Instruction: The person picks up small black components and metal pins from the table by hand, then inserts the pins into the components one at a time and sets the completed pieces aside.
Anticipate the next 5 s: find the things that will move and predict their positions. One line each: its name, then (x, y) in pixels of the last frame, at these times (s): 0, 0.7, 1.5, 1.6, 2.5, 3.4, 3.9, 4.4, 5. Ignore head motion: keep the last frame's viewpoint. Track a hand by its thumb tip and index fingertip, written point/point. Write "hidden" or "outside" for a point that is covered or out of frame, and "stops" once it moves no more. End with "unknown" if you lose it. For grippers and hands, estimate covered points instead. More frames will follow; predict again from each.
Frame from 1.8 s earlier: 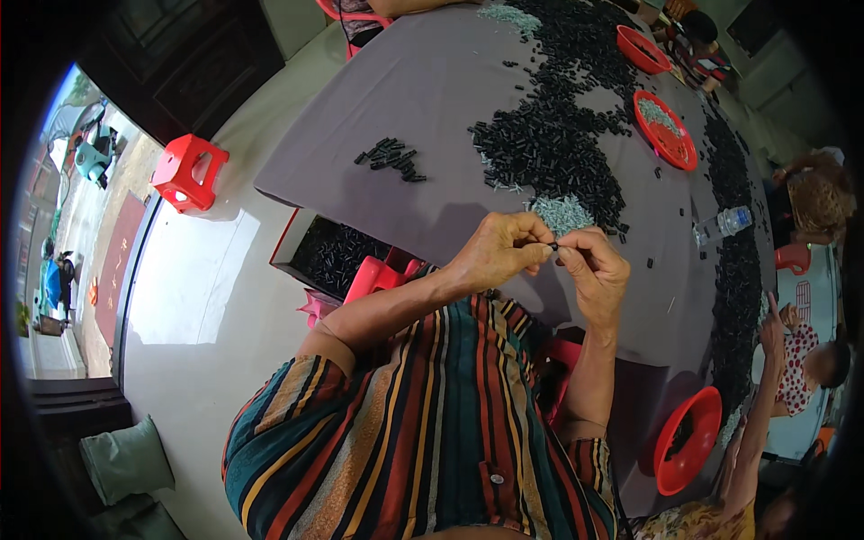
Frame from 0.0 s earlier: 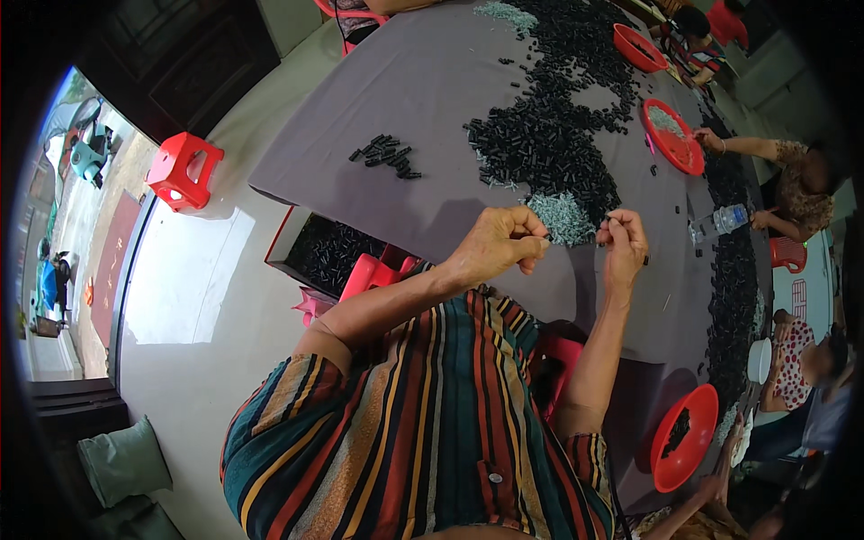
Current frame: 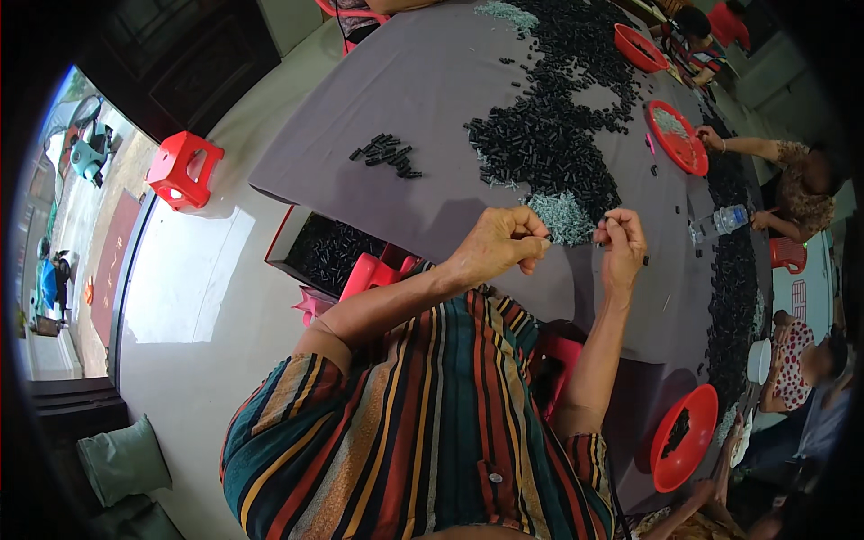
small black plastic tube: (548, 239) (561, 250) (654, 207) (652, 212) (571, 249) (551, 237) (539, 247) hidden hidden
small black cap: (605, 223) (569, 246) (660, 207) (656, 213) (577, 246) (555, 237) hidden hidden hidden
left hand: (545, 240)/(542, 236) (554, 253)/(553, 254) (644, 211)/(636, 206) (640, 217)/(632, 211) (561, 250)/(557, 250) (544, 241)/(541, 243) (525, 245)/(525, 247) (515, 236)/(511, 240) (514, 238)/(511, 243)
right hand: (609, 218)/(610, 213) (577, 243)/(580, 234) (650, 205)/(660, 191) (647, 211)/(657, 196) (581, 242)/(586, 234) (555, 240)/(561, 220) (513, 249)/(541, 244) (504, 237)/(531, 243) (500, 242)/(521, 245)

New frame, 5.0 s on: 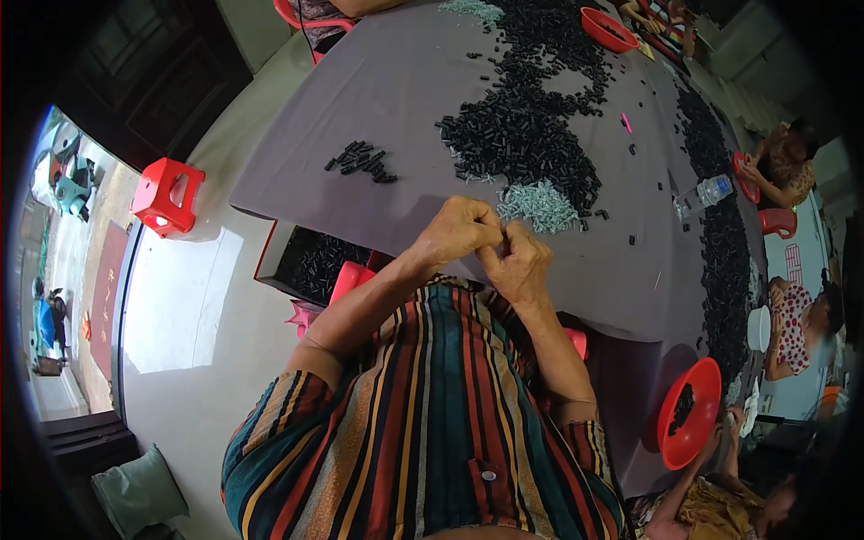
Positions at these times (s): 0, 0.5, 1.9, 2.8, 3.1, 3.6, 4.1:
small black plastic tube: hidden hidden hidden (508, 206) (510, 211) (517, 214) (523, 227)
left hand: (493, 231)/(491, 236) (492, 233)/(486, 237) (454, 177)/(449, 170) (505, 207)/(503, 206) (506, 211)/(507, 206) (509, 214)/(510, 209) (518, 230)/(520, 223)
right hand: (480, 237)/(501, 238) (480, 232)/(498, 240) (584, 213)/(589, 212) (587, 223)/(589, 219) (581, 220)/(584, 220) (586, 209)/(590, 210) (541, 219)/(540, 213)

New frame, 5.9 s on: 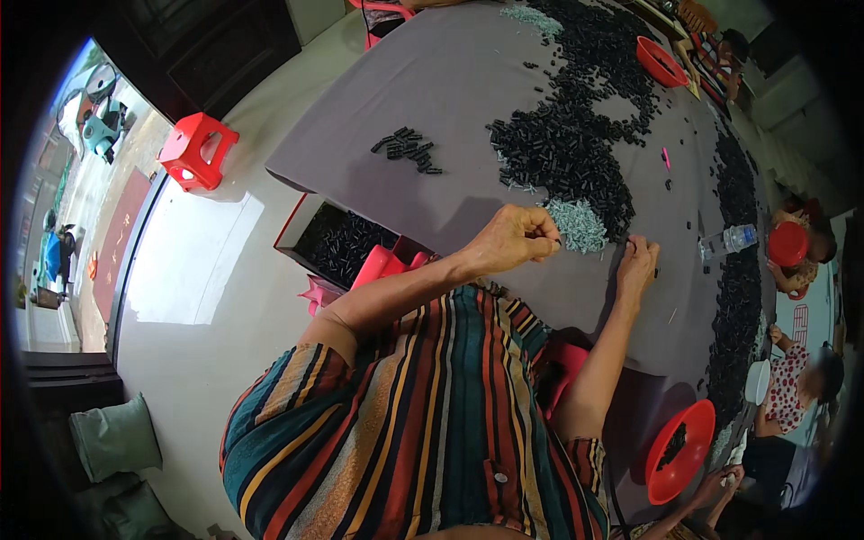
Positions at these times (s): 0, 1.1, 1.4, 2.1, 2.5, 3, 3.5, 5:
small black plastic tube: (558, 242) (567, 247) (559, 241) (553, 237) (546, 260) (550, 267) (555, 255) (554, 253)
left hand: (556, 242)/(552, 244) (562, 248)/(560, 247) (555, 247)/(553, 244) (549, 237)/(546, 236) (542, 261)/(537, 258) (550, 264)/(544, 268) (553, 252)/(546, 258) (549, 256)/(544, 256)
right hand: (632, 243)/(635, 234) (579, 240)/(581, 234) (570, 237)/(573, 232) (561, 239)/(566, 235) (561, 261)/(561, 254) (564, 269)/(563, 264) (561, 253)/(564, 248) (567, 259)/(566, 254)

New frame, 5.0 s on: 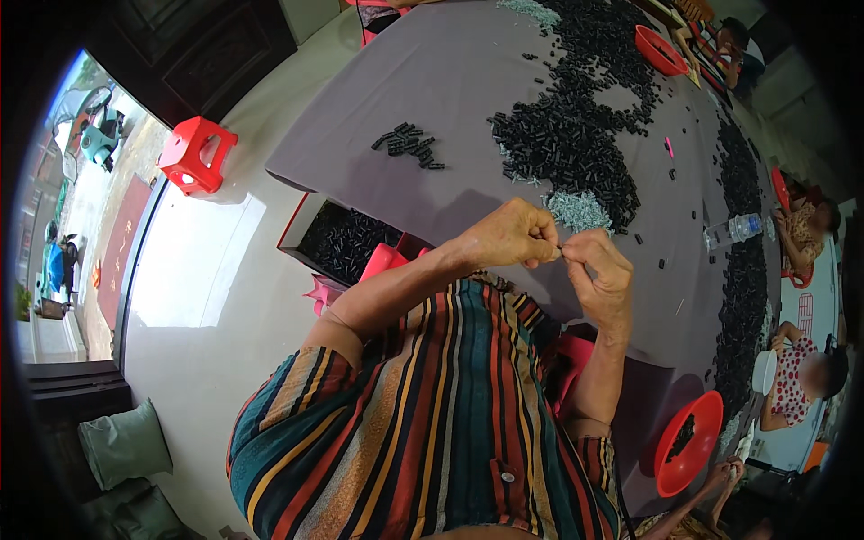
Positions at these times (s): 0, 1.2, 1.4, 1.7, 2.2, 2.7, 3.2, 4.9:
small black plastic tube: (560, 247) (579, 244) (580, 246) (579, 250) (572, 255) (562, 234) (552, 240) hidden
left hand: (555, 250)/(550, 250) (573, 247)/(568, 245) (573, 246)/(570, 244) (574, 251)/(571, 248) (563, 256)/(560, 247) (554, 233)/(552, 234) (544, 236)/(540, 238) (491, 156)/(489, 152)
right hand: (573, 253)/(573, 248) (585, 243)/(588, 234) (593, 244)/(598, 235) (588, 249)/(596, 239) (580, 255)/(584, 247) (555, 242)/(574, 226) (531, 233)/(555, 243) (619, 232)/(618, 234)

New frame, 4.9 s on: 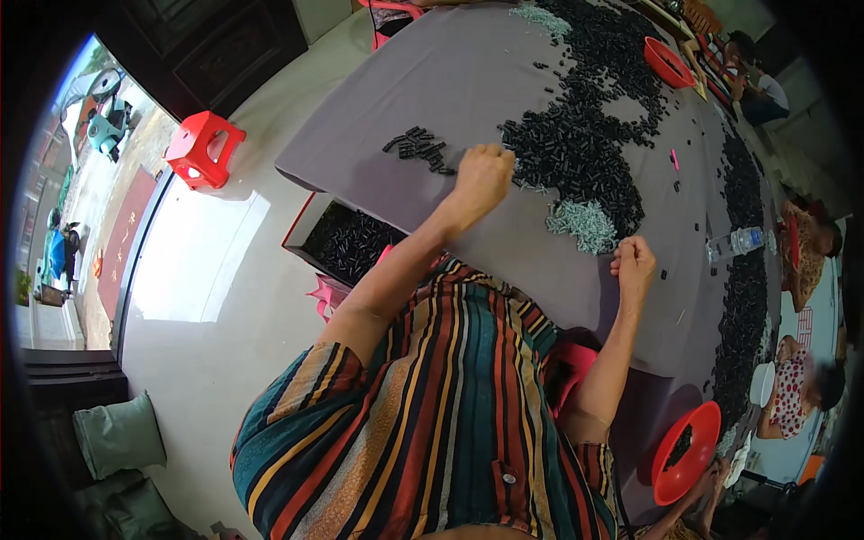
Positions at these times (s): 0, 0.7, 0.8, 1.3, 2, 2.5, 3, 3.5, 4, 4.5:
left hand: (499, 163)/(498, 158) (518, 181)/(520, 175) (515, 183)/(519, 176) (528, 201)/(521, 196) (535, 173)/(539, 168) (528, 163)/(525, 157) (538, 172)/(543, 165) (542, 171)/(548, 167) (555, 176)/(560, 171) (574, 187)/(577, 183)

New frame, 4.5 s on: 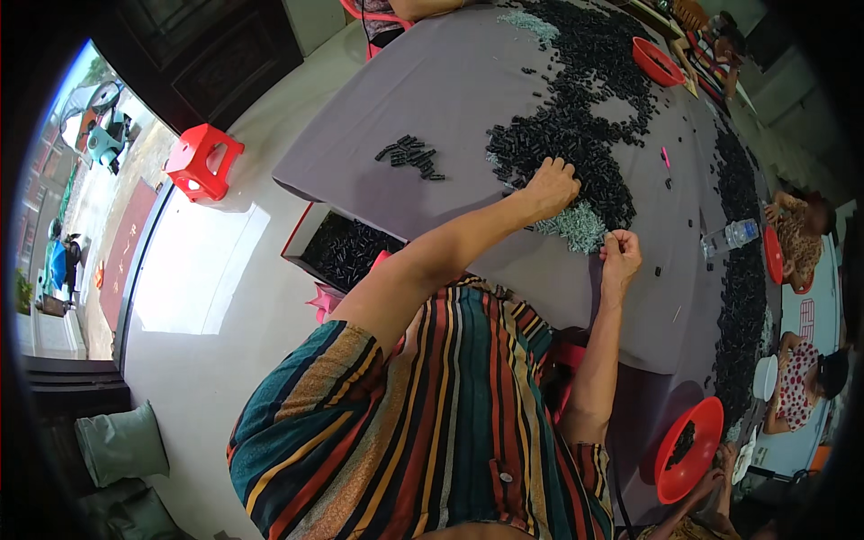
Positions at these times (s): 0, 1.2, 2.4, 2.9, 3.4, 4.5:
left hand: (565, 189)/(568, 185) (564, 249)/(561, 240) (559, 235)/(563, 243) (556, 235)/(555, 232) (560, 247)/(560, 243) (554, 242)/(554, 240)
right hand: (610, 229)/(611, 232) (579, 236)/(579, 232) (579, 241)/(580, 238) (563, 231)/(566, 229) (573, 239)/(575, 234) (627, 240)/(629, 237)

